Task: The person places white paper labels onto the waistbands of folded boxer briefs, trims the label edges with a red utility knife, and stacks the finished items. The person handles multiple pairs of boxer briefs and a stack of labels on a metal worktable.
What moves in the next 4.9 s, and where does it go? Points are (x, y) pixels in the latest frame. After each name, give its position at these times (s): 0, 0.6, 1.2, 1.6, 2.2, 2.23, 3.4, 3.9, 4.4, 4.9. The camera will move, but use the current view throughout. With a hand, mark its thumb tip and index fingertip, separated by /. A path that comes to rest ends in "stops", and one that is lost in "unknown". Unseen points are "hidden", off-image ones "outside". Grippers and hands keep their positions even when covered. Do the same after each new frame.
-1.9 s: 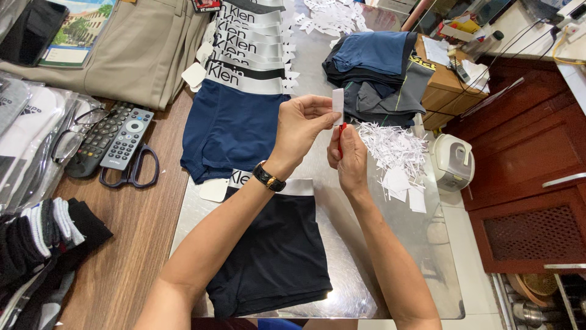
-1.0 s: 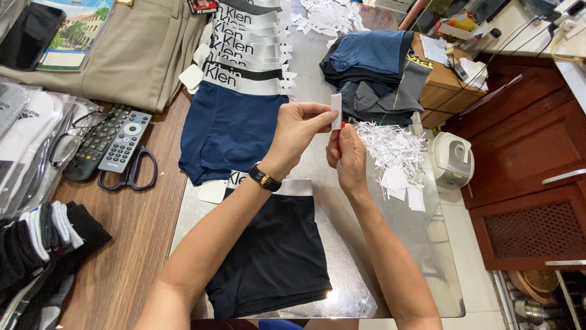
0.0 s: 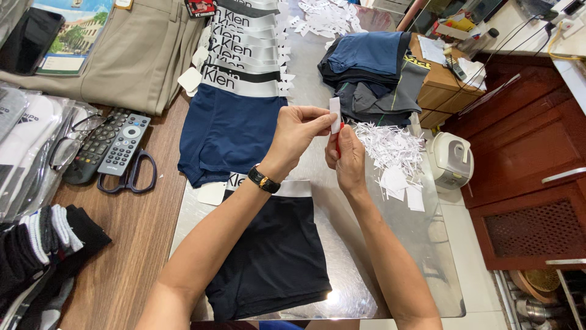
white paper label: (335, 115) (335, 116) (337, 118) (335, 116) (338, 120) (339, 120) (338, 121) (335, 121) (329, 121) (328, 128)
red-handled snips: (339, 139) (340, 139) (341, 140) (357, 131) (341, 145) (341, 145) (340, 143) (340, 139) stops
left hand: (331, 114)/(334, 115) (332, 117)/(335, 118) (334, 118)/(336, 119) (332, 116)/(333, 115) (336, 117)/(338, 118) (336, 117)/(338, 119) (335, 118)/(339, 117) (332, 116)/(335, 118) (327, 117)/(329, 118) (327, 126)/(329, 129)
right hand: (350, 130)/(333, 143) (351, 128)/(334, 143) (353, 125)/(337, 141) (362, 120)/(345, 124) (354, 130)/(330, 139) (354, 130)/(330, 139) (353, 129)/(330, 138) (351, 128)/(328, 136) (349, 129)/(334, 144) (349, 128)/(334, 144)

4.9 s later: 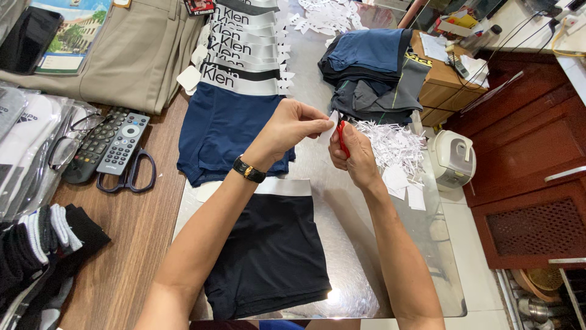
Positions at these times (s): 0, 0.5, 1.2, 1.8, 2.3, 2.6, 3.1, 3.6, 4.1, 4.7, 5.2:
white paper label: (331, 126) (328, 126) (323, 112) (330, 114) (333, 118) (333, 118) (330, 118) (329, 119) (327, 124) (301, 104) (314, 100)
red-handled snips: (342, 136) (341, 136) (347, 130) (335, 138) (336, 138) (337, 138) (337, 137) (339, 136) (338, 134) (325, 135) (332, 124)
left hand: (329, 124)/(331, 126) (326, 125)/(326, 128) (321, 107)/(324, 106) (330, 106)/(334, 107) (333, 110)/(335, 109) (332, 110)/(335, 109) (330, 110)/(332, 109) (330, 112)/(332, 115) (327, 119)/(328, 122) (302, 91)/(305, 91) (313, 98)/(317, 102)
right hand: (351, 126)/(335, 141) (349, 126)/(337, 144) (353, 119)/(336, 126) (349, 124)/(327, 139) (349, 127)/(326, 133) (350, 127)/(330, 139) (349, 126)/(333, 140) (349, 124)/(334, 140) (347, 125)/(334, 141) (331, 117)/(317, 130) (336, 122)/(325, 127)

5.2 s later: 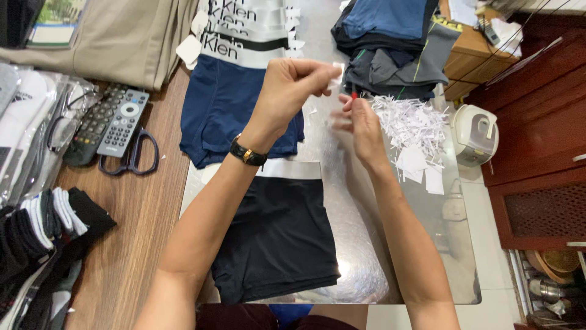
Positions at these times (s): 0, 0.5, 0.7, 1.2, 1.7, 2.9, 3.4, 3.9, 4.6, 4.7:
white paper label: (336, 73) (368, 102) (368, 93) (354, 76) (353, 80) (350, 84) (349, 85) (347, 85) stops
red-handled snips: (354, 103) (404, 102) (404, 102) (373, 114) (367, 117) (367, 118) (371, 117) (371, 113) stops
left hand: (334, 71)/(339, 75) (361, 110)/(363, 91) (360, 92)/(358, 78) (357, 79)/(357, 88) (356, 82)/(358, 90) (353, 86)/(355, 93) (352, 86)/(356, 94) (349, 86)/(353, 93) stops
right hand: (360, 100)/(345, 106) (376, 105)/(374, 106) (378, 103)/(378, 107) (392, 96)/(362, 104) (383, 100)/(356, 108) (383, 101)/(359, 115) (382, 102)/(361, 119) (379, 102)/(363, 121) stops

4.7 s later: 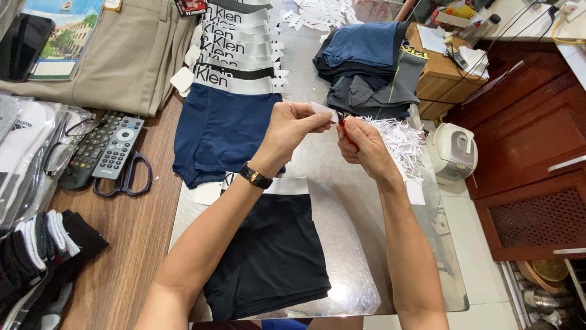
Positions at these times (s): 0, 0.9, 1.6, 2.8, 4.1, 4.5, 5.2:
white paper label: (325, 112) (303, 88) (336, 118) (351, 121) stops
red-handled snips: (346, 130) (324, 134) (364, 120) (383, 117) (378, 119) (377, 119) (383, 118)
left hand: (328, 113)/(331, 116) (306, 89)/(310, 97) (330, 121)/(339, 113) (342, 125)/(346, 119) (342, 125)/(338, 127) (348, 131)/(340, 125) (339, 122)/(342, 117)
right hand: (351, 121)/(341, 138) (330, 120)/(315, 131) (364, 107)/(347, 120) (369, 111)/(362, 116) (359, 118)/(356, 115) (355, 118)/(353, 114) (363, 121)/(358, 114)

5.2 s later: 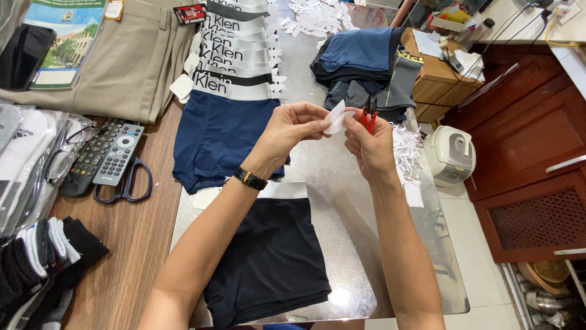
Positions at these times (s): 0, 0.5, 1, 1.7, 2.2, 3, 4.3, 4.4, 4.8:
white paper label: (337, 117) (334, 120) (341, 114) (335, 115) (332, 113) (333, 116) (311, 92) stops
red-handled snips: (369, 116) (368, 117) (371, 112) (367, 114) (362, 117) (364, 122) (322, 135) stops
left hand: (325, 122)/(328, 116) (327, 128)/(329, 118) (329, 120)/(328, 116) (332, 118)/(331, 99) (328, 117)/(328, 107) (322, 115)/(326, 114) (307, 102)/(306, 91) (307, 104)/(307, 93) (307, 107)/(306, 97)
right hand: (349, 120)/(345, 113) (350, 119)/(344, 118) (355, 113)/(349, 115) (343, 117)/(349, 101) (337, 119)/(341, 106) (344, 118)/(342, 114) (329, 123)/(310, 134) stops

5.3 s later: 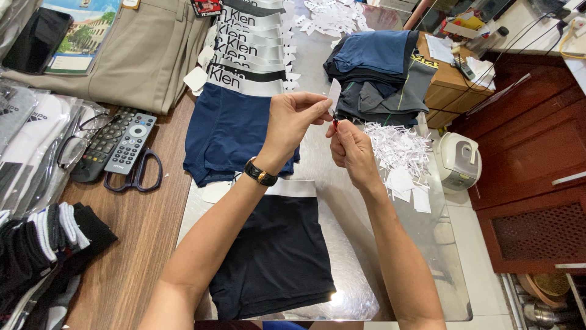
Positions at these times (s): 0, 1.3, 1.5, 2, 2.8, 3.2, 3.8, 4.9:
white paper label: (333, 96) (334, 116) (334, 114) (334, 114) (334, 102) (334, 103) (334, 113) (333, 117)
red-handled snips: (338, 131) (346, 142) (345, 140) (344, 141) (345, 134) (344, 134) (349, 140) (348, 141)
left hand: (327, 101)/(330, 100) (328, 116)/(329, 118) (328, 115)/(328, 118) (327, 114)/(329, 118) (326, 106)/(329, 107) (327, 107)/(330, 108) (326, 113)/(327, 117) (327, 118)/(327, 121)
right hand: (345, 125)/(329, 139) (348, 132)/(335, 149) (347, 132)/(335, 148) (346, 132)/(335, 147) (352, 121)/(337, 136) (351, 121)/(337, 138) (354, 128)/(341, 146) (352, 130)/(339, 147)

